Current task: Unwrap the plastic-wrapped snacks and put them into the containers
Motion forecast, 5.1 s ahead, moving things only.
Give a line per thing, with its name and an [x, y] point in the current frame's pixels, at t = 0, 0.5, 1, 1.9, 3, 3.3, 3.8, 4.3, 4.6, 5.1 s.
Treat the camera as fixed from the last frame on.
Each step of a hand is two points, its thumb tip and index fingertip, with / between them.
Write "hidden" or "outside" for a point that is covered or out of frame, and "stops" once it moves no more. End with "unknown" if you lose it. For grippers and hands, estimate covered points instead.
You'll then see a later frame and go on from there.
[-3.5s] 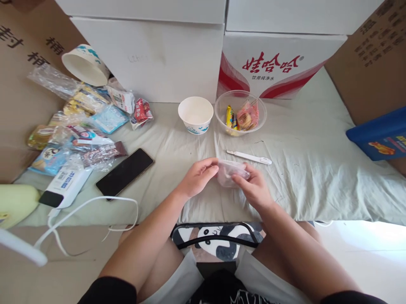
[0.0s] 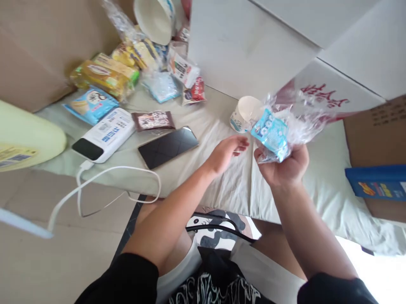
blue and white snack packets: [271, 135] [255, 157] [261, 158] [261, 157] [249, 156] [254, 156] [258, 163] [258, 167] [257, 169] [265, 169]
clear plastic wrap sheet: [289, 125] [265, 157] [267, 160] [267, 166] [256, 163] [260, 161] [260, 168] [261, 173] [262, 174] [268, 172]
left hand: [238, 140]/[251, 145] [255, 155]/[247, 143] [243, 151]/[242, 149] [244, 168]/[242, 171] [238, 157]/[230, 156] [248, 156]/[237, 155] [249, 163]/[250, 145] [256, 166]/[253, 153] [257, 182]/[256, 157] [265, 174]/[254, 159]
right hand: [285, 132]/[255, 126] [273, 172]/[269, 168] [277, 176]/[273, 177] [281, 173]/[267, 171] [261, 176]/[268, 160] [253, 173]/[256, 153] [253, 169]/[266, 146] [258, 168]/[252, 157] [261, 168]/[255, 164] [265, 179]/[273, 160]

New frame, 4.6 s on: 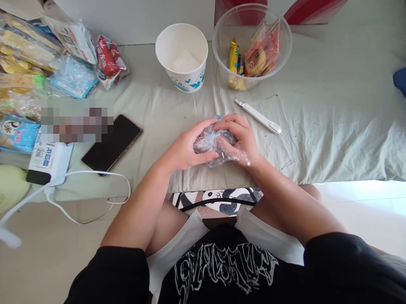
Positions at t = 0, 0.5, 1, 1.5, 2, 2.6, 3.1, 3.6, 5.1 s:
blue and white snack packets: [213, 139] [214, 138] [217, 134] [211, 125] [207, 122] [215, 120] [213, 127] [211, 129] [202, 114]
clear plastic wrap sheet: [217, 144] [215, 142] [218, 140] [210, 134] [208, 129] [216, 133] [215, 138] [214, 136] [208, 121]
white utility knife: [259, 117] [259, 117] [259, 117] [259, 117] [259, 117] [259, 117] [259, 117] [259, 117] [223, 131]
left hand: [218, 155]/[214, 122] [217, 144]/[208, 126] [223, 151]/[219, 120] [216, 129]/[203, 131] [205, 121]/[192, 107] [222, 140]/[222, 133] [220, 144]/[216, 141] [218, 142]/[207, 120] [206, 127]/[194, 109]
right hand: [214, 137]/[211, 132] [218, 151]/[220, 122] [225, 133]/[217, 131] [213, 151]/[209, 127] [209, 154]/[207, 133] [217, 137]/[222, 137] [215, 144]/[216, 132] [214, 144]/[211, 131] [230, 137]/[225, 148]

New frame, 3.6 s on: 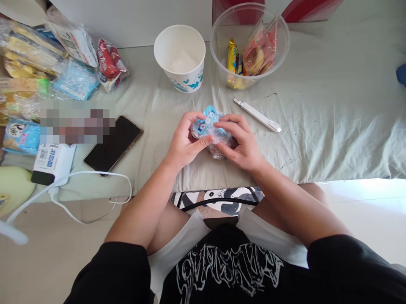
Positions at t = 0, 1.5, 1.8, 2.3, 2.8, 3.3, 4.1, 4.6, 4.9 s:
blue and white snack packets: [210, 128] [201, 114] [197, 111] [183, 110] [215, 133] [219, 141] [218, 145] [218, 151] [219, 148]
clear plastic wrap sheet: [213, 135] [206, 120] [202, 119] [191, 116] [218, 138] [229, 138] [226, 141] [214, 140] [205, 138]
white utility knife: [258, 115] [222, 130] [222, 132] [256, 115] [255, 120] stops
left hand: [216, 142]/[206, 119] [205, 126]/[193, 109] [197, 123]/[188, 107] [178, 117]/[165, 100] [203, 137]/[199, 115] [200, 137]/[199, 133] [187, 125]/[180, 124] [194, 135]/[191, 146] [189, 128]/[188, 138]
right hand: [213, 143]/[210, 131] [229, 136]/[224, 148] [229, 139]/[220, 141] [259, 123]/[255, 120] [233, 145]/[229, 124] [260, 129]/[256, 123] [257, 130]/[256, 141] [221, 151]/[234, 140] [225, 152]/[233, 125]

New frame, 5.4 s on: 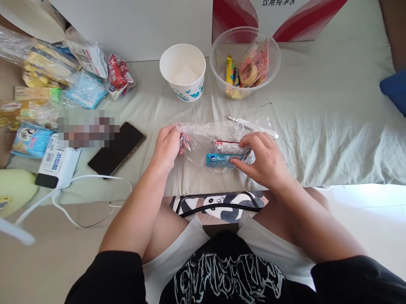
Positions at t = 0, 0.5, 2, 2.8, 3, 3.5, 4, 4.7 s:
blue and white snack packets: [226, 155] [269, 139] [237, 65] stops
clear plastic wrap sheet: [204, 144] [212, 148] [213, 158] [232, 143] [233, 141] [218, 146] [198, 142] [196, 151]
left hand: [182, 126]/[187, 136] [180, 124]/[183, 136] [203, 199]/[189, 192] [174, 124]/[171, 125] [185, 137]/[181, 134] [180, 134]/[183, 137] [161, 116]/[159, 124] [164, 138]/[161, 141]
right hand: [233, 156]/[236, 146] [265, 148]/[271, 129] [216, 163]/[207, 116] [280, 136]/[278, 138] [272, 130]/[274, 134] [248, 148]/[247, 135] [239, 153]/[232, 163] [237, 156]/[235, 144]

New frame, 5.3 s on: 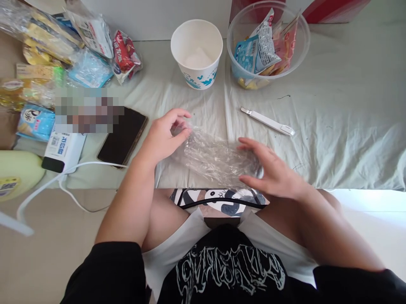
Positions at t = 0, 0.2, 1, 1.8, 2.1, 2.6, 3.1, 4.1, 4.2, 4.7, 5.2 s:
clear plastic wrap sheet: [214, 156] [223, 165] [239, 137] [250, 135] [243, 161] [233, 160] [227, 153] [232, 143] [238, 148] [236, 128] [240, 139]
left hand: [190, 133]/[190, 120] [210, 144]/[211, 132] [234, 140]/[221, 143] [236, 146]/[235, 142] [226, 134]/[222, 141] [218, 140]/[218, 143] [207, 130]/[216, 116] [220, 139]/[217, 135] [214, 135]/[213, 138] [209, 124]/[199, 112] [240, 147]/[236, 131]
right hand: [242, 171]/[237, 140] [247, 168]/[243, 132] [251, 128]/[252, 132] [260, 147]/[254, 136] [250, 140]/[252, 137] [254, 127]/[247, 130] [239, 136]/[245, 119] [249, 135]/[241, 134] [261, 132]/[247, 140] [246, 131]/[257, 122] [238, 151]/[243, 154]

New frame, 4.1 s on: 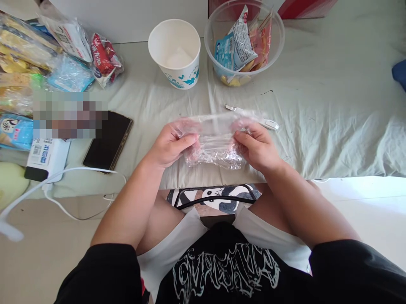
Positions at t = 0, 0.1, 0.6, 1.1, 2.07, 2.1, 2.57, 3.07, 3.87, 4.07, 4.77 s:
clear plastic wrap sheet: [216, 141] [221, 146] [220, 126] [223, 137] hidden hidden hidden hidden hidden hidden hidden
white utility knife: [252, 117] [252, 117] [252, 117] [252, 117] [252, 117] [252, 117] [252, 117] [252, 117] [247, 116] [253, 106] [242, 112]
plastic-wrapped brown snack packet: [71, 119] [71, 119] [71, 119] [71, 119] [71, 119] [71, 119] [71, 119] [34, 86] [188, 113] [188, 109] [213, 127]
left hand: [203, 138]/[201, 134] [196, 134]/[196, 137] [193, 124]/[182, 113] [221, 145]/[220, 129] [187, 129]/[187, 138] [185, 130]/[186, 139] [185, 137]/[187, 146] [191, 144]/[195, 140] [184, 108]/[171, 98] [192, 114]/[172, 94] [219, 139]/[216, 117]
right hand: [231, 132]/[225, 132] [241, 129]/[231, 138] [230, 129]/[241, 120] [220, 149]/[227, 151] unknown

